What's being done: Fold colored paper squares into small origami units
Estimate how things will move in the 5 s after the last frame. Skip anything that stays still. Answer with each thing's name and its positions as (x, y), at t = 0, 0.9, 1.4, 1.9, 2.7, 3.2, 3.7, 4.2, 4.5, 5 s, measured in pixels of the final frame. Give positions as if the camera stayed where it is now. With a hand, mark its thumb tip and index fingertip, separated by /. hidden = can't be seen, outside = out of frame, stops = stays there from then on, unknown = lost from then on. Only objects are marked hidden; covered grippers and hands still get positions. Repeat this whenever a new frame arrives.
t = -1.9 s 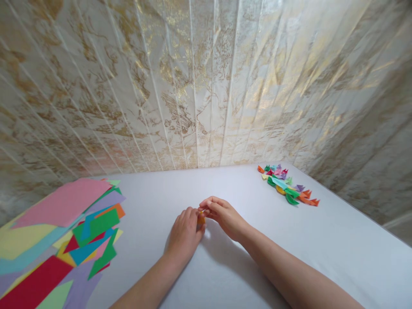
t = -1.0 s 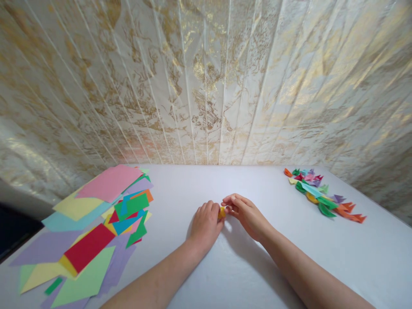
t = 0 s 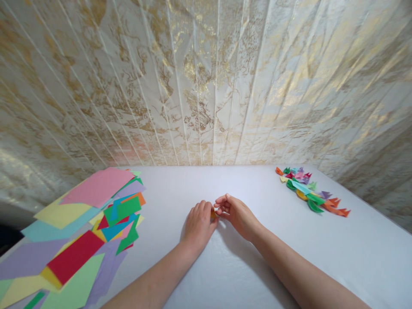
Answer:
small yellow paper square: (213, 214) (214, 203) (217, 210) stops
left hand: (214, 218)/(214, 215) (209, 205)/(207, 207) (212, 211)/(212, 204) (210, 213)/(212, 212) (209, 217)/(213, 218) (212, 215)/(212, 218) (211, 214)/(211, 217) (206, 216)/(212, 216) (211, 220)/(218, 223) (210, 221)/(218, 222)
right hand: (226, 194)/(219, 204) (222, 201)/(221, 198) (222, 208)/(218, 199) (225, 213)/(217, 215) (226, 213)/(220, 215) (224, 211)/(221, 213) stops

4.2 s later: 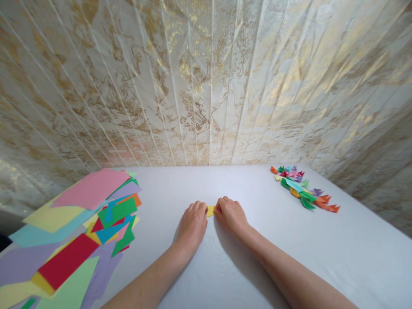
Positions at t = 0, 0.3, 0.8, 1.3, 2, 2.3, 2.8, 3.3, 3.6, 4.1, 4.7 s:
left hand: (203, 215)/(209, 216) (207, 220)/(215, 222) (207, 221)/(214, 221) (204, 223)/(208, 229) (204, 224)/(208, 229) (202, 218)/(208, 221) (198, 214)/(208, 206) (202, 215)/(210, 214) (206, 215)/(211, 216) (209, 219)/(213, 222) (206, 217)/(209, 220)
right hand: (219, 208)/(218, 210) (219, 208)/(218, 210) (218, 210)/(218, 210) (221, 210)/(218, 210) (222, 207)/(218, 209) (223, 208)/(218, 209) (221, 212)/(214, 214) (221, 214)/(213, 218) (222, 218)/(212, 223) (225, 224)/(212, 225) (227, 224)/(213, 225)

